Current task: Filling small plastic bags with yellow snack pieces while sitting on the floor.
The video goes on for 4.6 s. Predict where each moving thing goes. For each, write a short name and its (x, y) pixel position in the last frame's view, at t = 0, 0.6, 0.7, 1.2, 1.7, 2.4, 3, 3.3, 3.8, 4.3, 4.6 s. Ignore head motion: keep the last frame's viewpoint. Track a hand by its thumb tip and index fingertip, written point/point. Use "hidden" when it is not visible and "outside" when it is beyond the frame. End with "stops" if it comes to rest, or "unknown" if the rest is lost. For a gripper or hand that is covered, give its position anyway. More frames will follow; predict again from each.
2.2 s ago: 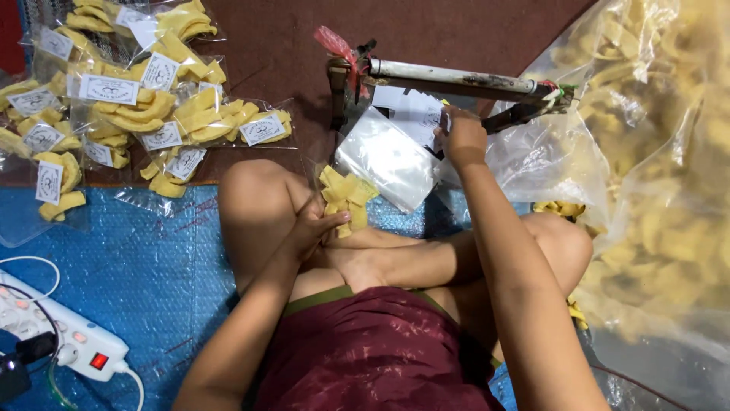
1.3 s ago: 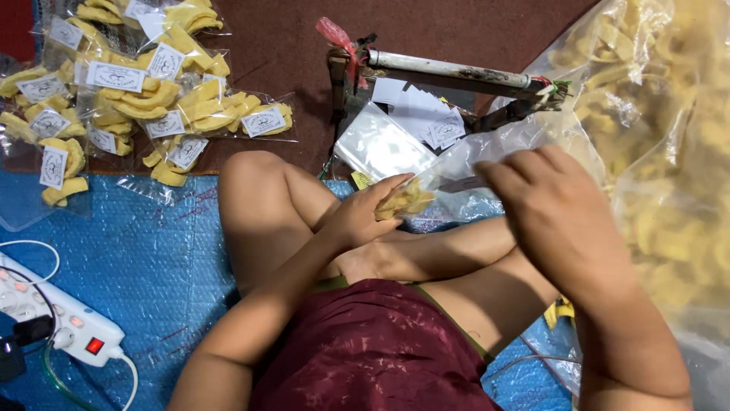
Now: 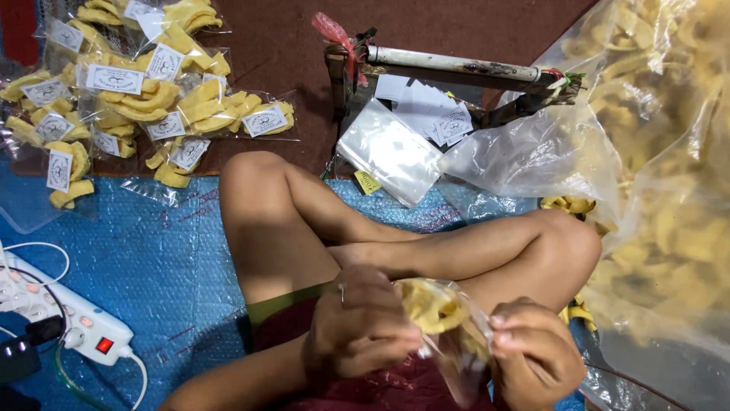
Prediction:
clear plastic snack bag: (443, 325) (427, 328) (426, 321) (432, 283) (434, 270) (435, 245) (447, 213) (471, 229) (452, 206) (437, 141) (440, 123)
white printed paper label: hidden hidden hidden hidden hidden (418, 266) (440, 226) (440, 228) (439, 232) (429, 167) (431, 151)
left hand: (423, 346)/(415, 332) (385, 367)/(384, 357) (377, 342)/(374, 335) (388, 312)/(399, 299) (387, 289)/(400, 271) (403, 225)/(406, 207) (407, 189)/(403, 163) (415, 206)/(411, 210) (416, 165)/(414, 165) (411, 104)/(411, 105) (414, 85)/(414, 88)
right hand: (494, 338)/(500, 334) (517, 366)/(511, 358) (507, 339)/(506, 337) (502, 304)/(512, 311) (515, 290)/(509, 286) (510, 235)/(506, 239) (512, 196)/(504, 196) (532, 220)/(527, 215) (534, 177)/(526, 180) (494, 111)/(490, 117) (497, 94)/(492, 99)

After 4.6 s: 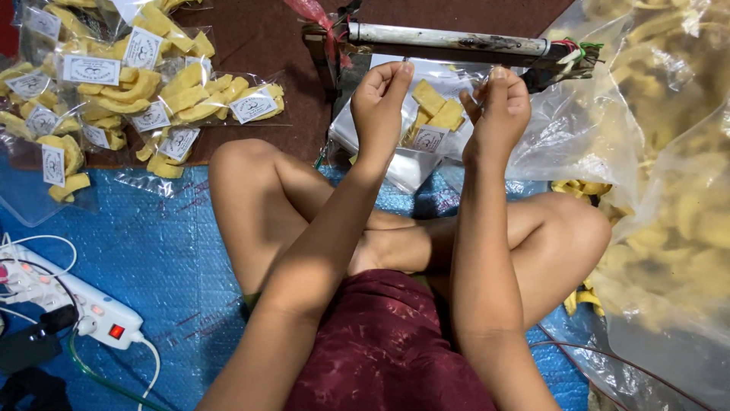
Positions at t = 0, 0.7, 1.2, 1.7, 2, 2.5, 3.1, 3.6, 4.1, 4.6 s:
clear plastic snack bag: (437, 108) (435, 103) (435, 105) (430, 104) (427, 105) (419, 128) (436, 189) (434, 241) stops
white printed paper label: (428, 139) (424, 132) (426, 135) (420, 135) (419, 136) (409, 159) (411, 218) (413, 279) (425, 277) (427, 275)
left hand: (406, 68)/(408, 70) (405, 57)/(406, 55) (402, 56)/(403, 55) (397, 57)/(399, 56) (394, 59)/(395, 57) (389, 88)/(388, 97) (427, 208)/(414, 207) (388, 199)/(388, 197) (440, 249)/(433, 218) (441, 241)/(439, 218)
right hand: (502, 73)/(496, 78) (501, 64)/(493, 72) (497, 61)/(491, 67) (490, 61)/(485, 71) (487, 60)/(484, 68) (479, 94)/(476, 98) (474, 214)/(484, 198) (542, 242)/(503, 185) (473, 254)/(469, 220) (474, 247)/(471, 220)

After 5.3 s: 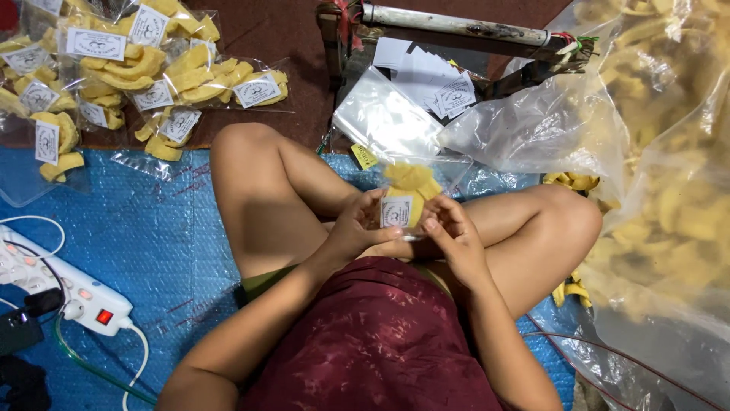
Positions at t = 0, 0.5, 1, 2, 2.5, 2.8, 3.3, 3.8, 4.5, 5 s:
clear plastic snack bag: (413, 194) (419, 196) (400, 163) (416, 182) (113, 83) (156, 184) stops
white printed paper label: (396, 211) (416, 200) (391, 175) (410, 186) (115, 70) (160, 189) stops
clear plastic snack bag: hidden hidden hidden hidden hidden (389, 121) (391, 122) (391, 122) (390, 122) (379, 154)
left hand: (407, 236)/(396, 192) (403, 220)/(403, 180) (383, 136)/(399, 145) (406, 206)/(399, 188) (275, 145)/(292, 126) (384, 174)/(376, 176) (381, 163)/(382, 157) (382, 161)/(379, 162) (384, 164)/(382, 164) (350, 147)/(345, 148)
right hand: (430, 221)/(434, 196) (454, 202)/(450, 194) (386, 198)/(414, 153) (442, 177)/(442, 146) (460, 177)/(451, 161) (404, 162)/(408, 143) (389, 153)/(393, 152) (391, 151)/(395, 151) (394, 149)/(397, 149) (403, 143)/(405, 147)

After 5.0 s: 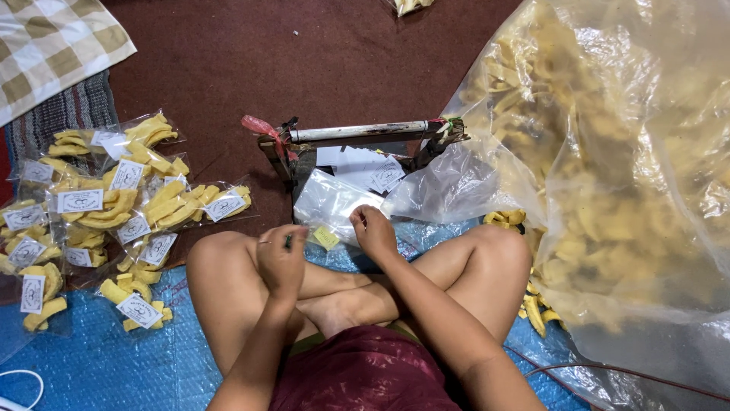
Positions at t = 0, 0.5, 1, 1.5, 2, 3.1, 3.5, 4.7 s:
clear plastic snack bag: (333, 232) (343, 283) (339, 284) (359, 285) (371, 279) (401, 260) (413, 277) (417, 291)
yellow snack strip: hidden hidden hidden hidden hidden (561, 268) (537, 269) (427, 281)
left hand: (304, 231)/(300, 232) (311, 240)/(311, 235) (328, 261)/(326, 255) (364, 296)/(362, 277) (357, 290)/(354, 278) (377, 282)/(373, 273) (383, 294)/(381, 290) (414, 295)/(411, 277)
right hand: (351, 218)/(354, 221) (348, 259)/(347, 252) (370, 274)/(374, 244) (366, 291)/(370, 286) (383, 273)/(382, 273) (579, 279)/(588, 274) (579, 276)/(597, 267) (452, 289)/(456, 282)

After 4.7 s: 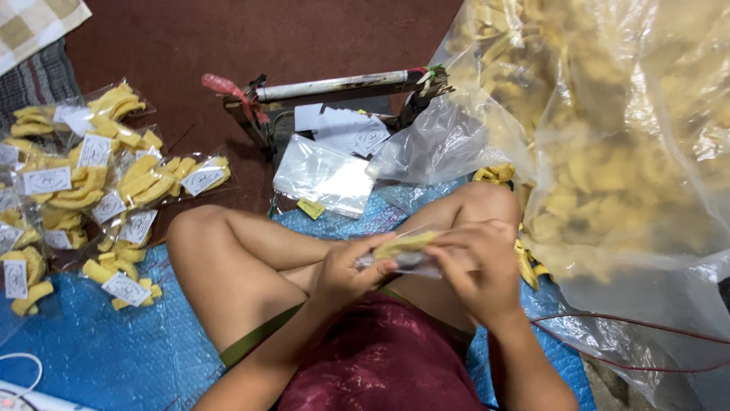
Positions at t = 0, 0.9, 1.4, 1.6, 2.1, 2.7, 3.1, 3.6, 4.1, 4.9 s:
clear plastic snack bag: (399, 253) (409, 295) (410, 246) (421, 246) (418, 274) (425, 279) (385, 257) (392, 241) (431, 254) (426, 297)
yellow snack strip: (407, 242) (408, 299) (401, 255) (404, 254) hidden hidden hidden hidden hidden hidden
yellow snack strip: hidden (513, 245) (579, 195) (524, 247) (408, 275) (417, 290) (389, 258) (394, 248) hidden hidden
yellow snack strip: hidden hidden hidden hidden hidden hidden (518, 264) (525, 264) (509, 246) (427, 301)
left hand: (398, 257)/(395, 239) (397, 302)/(412, 275) (389, 272)/(385, 241) (391, 268)/(392, 236) (390, 287)/(406, 255) (407, 307)/(411, 280) (392, 287)/(382, 246) (397, 278)/(385, 229) (396, 273)/(409, 240) (433, 331)/(428, 310)
right hand: (433, 248)/(438, 240) (512, 257)/(515, 253) (582, 226)/(584, 219) (559, 268)/(548, 253) (428, 279)/(411, 267) (478, 248)/(468, 224) (521, 275)/(527, 265) (525, 280)/(533, 278) (551, 272)/(548, 244) (433, 294)/(425, 274)

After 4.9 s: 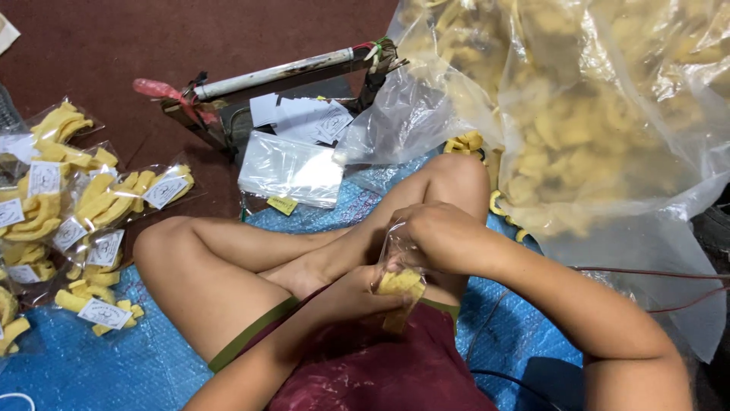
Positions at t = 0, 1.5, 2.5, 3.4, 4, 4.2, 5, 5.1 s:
clear plastic snack bag: (400, 277) (386, 249) (382, 259) (324, 238) (329, 242) (333, 237) (339, 242) (339, 243)
yellow snack strip: hidden hidden hidden hidden (493, 197) (534, 184) (494, 208) (493, 209)
left hand: (411, 310)/(407, 290) (388, 277)/(382, 230) (381, 289)/(384, 257) (336, 261)/(335, 241) (339, 261)/(335, 241) (344, 260)/(343, 242) (353, 264)/(351, 245) (353, 264)/(353, 247)
right hand: (405, 273)/(394, 255) (417, 246)/(402, 230) (402, 255)/(401, 255) (488, 221)/(492, 216) (496, 214)/(499, 213) (552, 199)/(557, 200) (496, 217)/(502, 216) (494, 220)/(499, 219)

